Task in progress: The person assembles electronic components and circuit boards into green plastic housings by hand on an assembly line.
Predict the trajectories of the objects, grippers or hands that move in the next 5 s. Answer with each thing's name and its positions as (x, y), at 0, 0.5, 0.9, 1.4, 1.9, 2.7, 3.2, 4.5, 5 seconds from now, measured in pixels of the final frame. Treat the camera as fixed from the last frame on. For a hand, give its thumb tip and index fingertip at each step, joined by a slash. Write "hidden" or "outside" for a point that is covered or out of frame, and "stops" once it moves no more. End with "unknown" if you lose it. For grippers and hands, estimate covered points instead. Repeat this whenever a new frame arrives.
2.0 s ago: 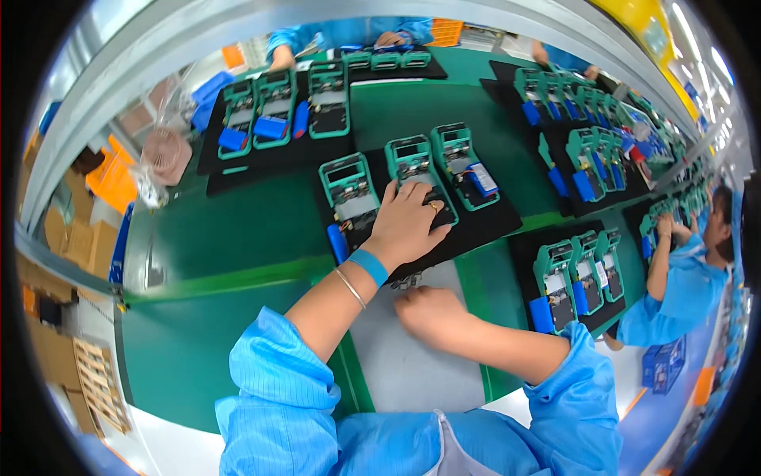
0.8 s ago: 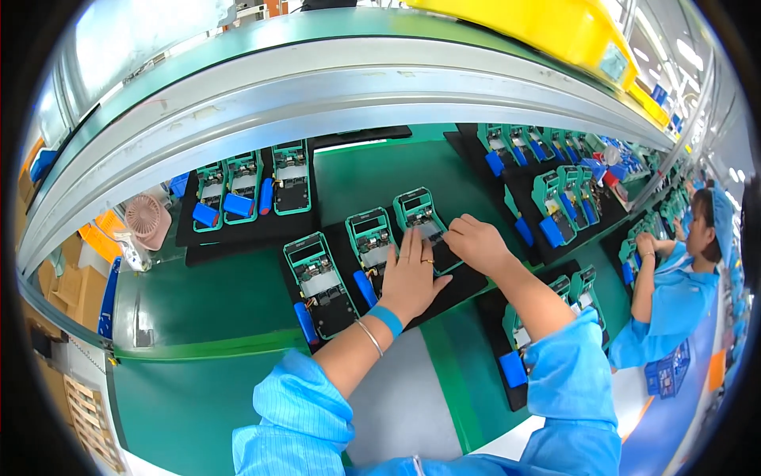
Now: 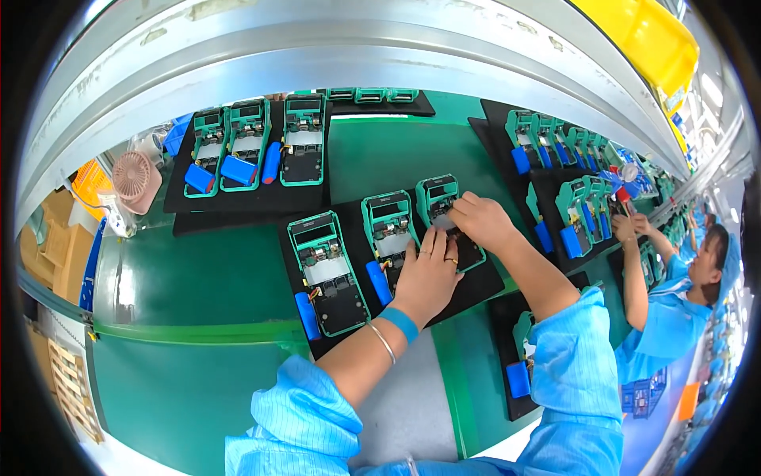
black foam tray with three green housings: (390, 252) (390, 252) (390, 252) (390, 252) (390, 252) (442, 291) (514, 365) (528, 367) (526, 378)
left hand: (458, 274)/(452, 242) (462, 277)/(460, 241) (388, 309)/(393, 272) (291, 305)/(286, 273) (300, 318)/(289, 292) (323, 312)/(328, 297) (396, 393)/(399, 369) (426, 392)/(416, 389) (466, 369)/(459, 362)
right hand: (461, 223)/(459, 219) (470, 224)/(475, 209) (472, 396)/(487, 370) (506, 363)/(522, 342) (542, 333)/(552, 320) (536, 297)/(532, 294) (576, 376)/(576, 369) (568, 365)/(570, 367) unknown

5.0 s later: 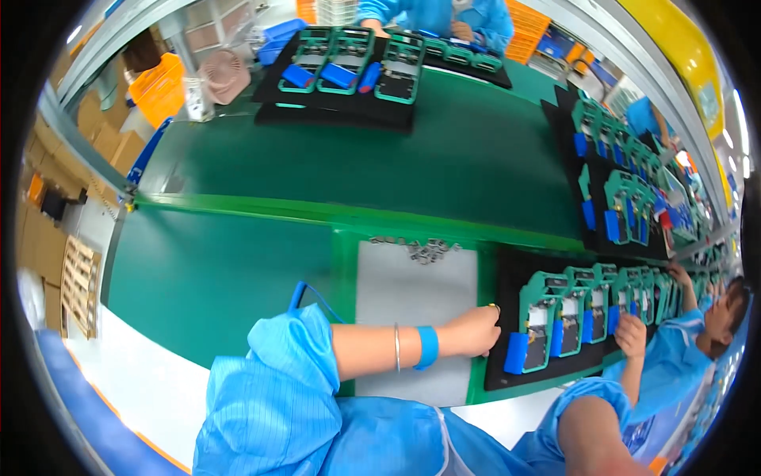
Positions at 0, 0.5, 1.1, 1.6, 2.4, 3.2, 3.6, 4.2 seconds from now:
black foam tray with three green housings: (345, 71) (345, 71) (342, 108) (412, 149) (434, 157) stops
blue battery pack: (297, 76) (297, 76) (297, 76) (297, 76) (389, 180) (356, 167) (346, 164) (332, 161)
left hand: (490, 324)/(483, 319) (302, 116)/(297, 112) (254, 118)/(254, 119) (290, 181)/(288, 181) (375, 187)/(378, 135) (329, 112)/(330, 96) (387, 203)/(393, 161) (389, 210)/(396, 175)

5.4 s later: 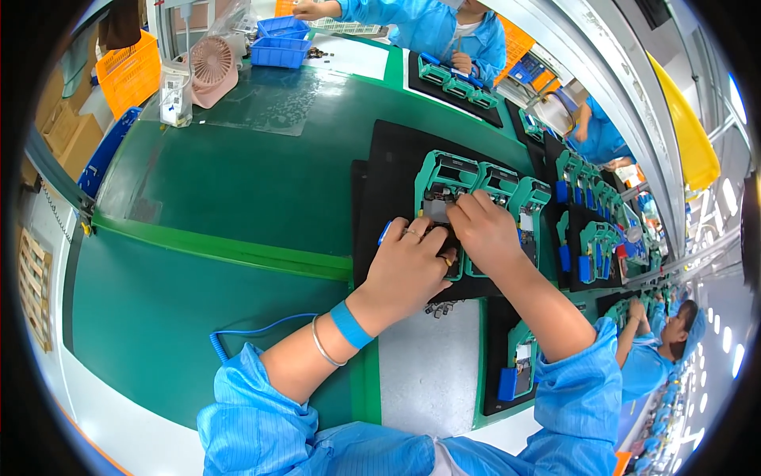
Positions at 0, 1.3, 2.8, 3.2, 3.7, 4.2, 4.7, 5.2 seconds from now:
blue battery pack: (504, 261) (504, 261) (504, 261) (504, 261) (513, 255) (493, 265) (485, 243) (485, 236)
left hand: (440, 282)/(448, 255) (446, 286)/(457, 259) (438, 282)/(460, 246) (464, 287)/(493, 256) (498, 250)/(517, 226) (476, 285)/(490, 257) (460, 249)/(487, 244) (461, 246)/(471, 239)
right hand: (460, 224)/(461, 221) (451, 368)/(465, 342) (444, 334)/(440, 324) (447, 339)/(444, 331) (442, 345)/(444, 342) (504, 284)/(506, 279) (499, 239)/(503, 239) (500, 243)/(503, 241)

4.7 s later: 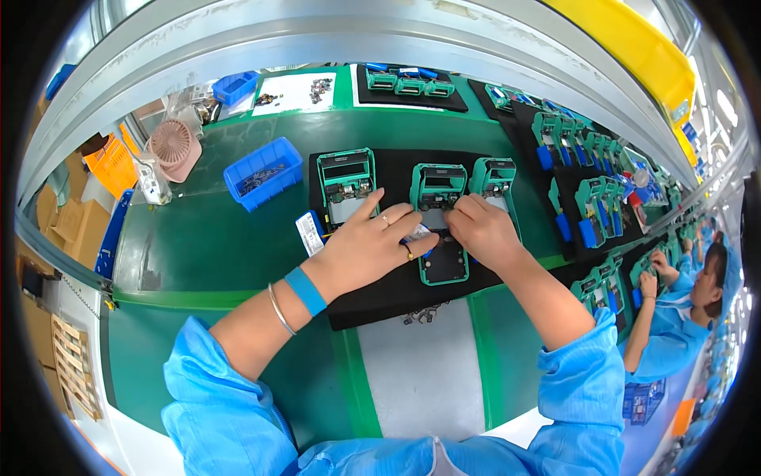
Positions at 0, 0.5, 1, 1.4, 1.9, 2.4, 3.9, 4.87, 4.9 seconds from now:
blue battery pack: (416, 236) (411, 228) (405, 221) stops
left hand: (404, 247)/(432, 235) (405, 244)/(416, 235) (449, 290)/(459, 251) (446, 281)/(454, 245) (443, 270)/(449, 237) (442, 270)/(448, 238) (494, 258)/(495, 222) stops
right hand: (458, 226)/(460, 225) (461, 230)/(461, 227) (466, 225)/(467, 223) (465, 222)/(471, 220) (444, 327)/(441, 315) (456, 320)/(460, 318) (499, 210)/(502, 206) (503, 202)/(505, 201) (503, 201)/(505, 200)

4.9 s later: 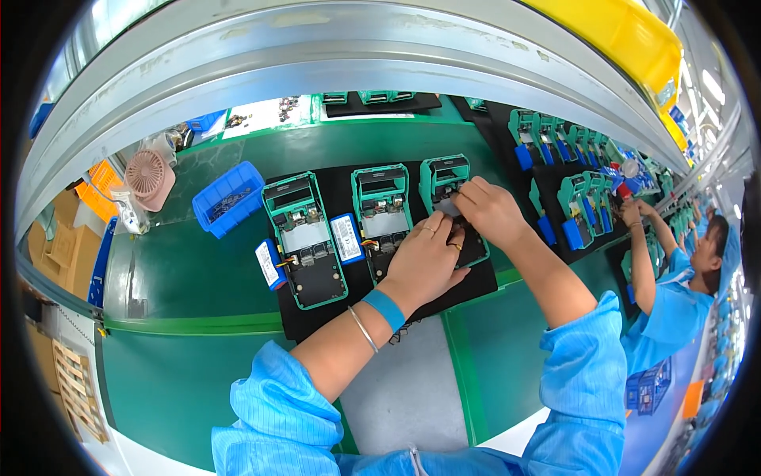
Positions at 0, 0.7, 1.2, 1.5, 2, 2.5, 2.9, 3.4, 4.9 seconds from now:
black foam tray with three green housings: (383, 238) (383, 238) (402, 253) (455, 313) (518, 349) (579, 328) (565, 319) stops
blue battery pack: hidden hidden hidden (270, 270) (270, 270) (270, 270) (270, 270) (259, 268) (234, 267)
left hand: (460, 271)/(459, 233) (275, 281)/(257, 248) (294, 320)/(281, 301) (311, 381)/(315, 324) (417, 406)/(422, 367) (514, 398)/(514, 373) (339, 300)/(341, 275) (288, 274)/(281, 243) (321, 304)/(309, 274)
right hand: (467, 208)/(468, 207) (493, 241)/(491, 246) (513, 243)/(504, 257) (578, 314)/(566, 328) (606, 376)/(609, 368) (569, 387)/(581, 372) (380, 359)/(375, 347) (332, 339)/(331, 332) (319, 248)/(313, 244)

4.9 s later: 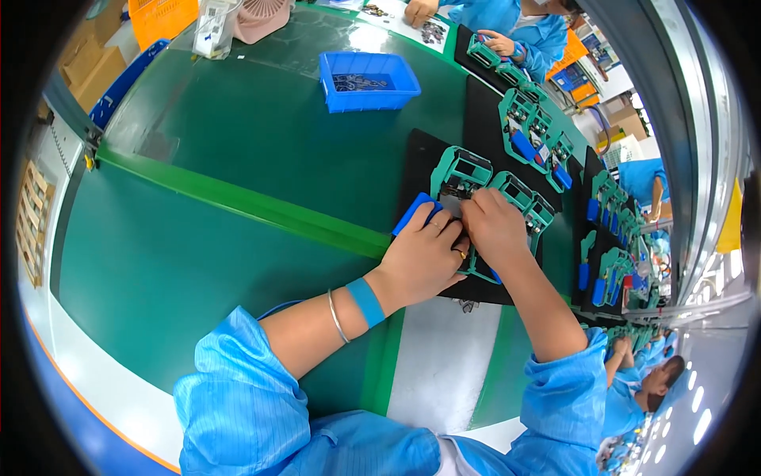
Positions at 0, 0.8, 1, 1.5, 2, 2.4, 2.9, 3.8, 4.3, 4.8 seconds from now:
blue battery pack: (502, 262) (502, 262) (502, 262) (511, 263) (482, 212) (487, 226) stops
left hand: (456, 277)/(459, 244) (444, 271)/(453, 239) (448, 271)/(462, 237) (500, 262)/(497, 239) (465, 274)/(483, 241) (472, 256)/(479, 242) (474, 283)/(487, 251) (473, 276)/(482, 243) (463, 272)/(471, 241) (493, 277)/(506, 251)
right hand: (470, 220)/(472, 217) (484, 285)/(489, 284) (466, 318)/(470, 312) (457, 321)/(462, 316) (454, 331)/(455, 324) (496, 305)/(496, 303) (506, 235)/(509, 236) (508, 237)/(514, 239) (456, 312)/(467, 313) (471, 320)/(474, 320)

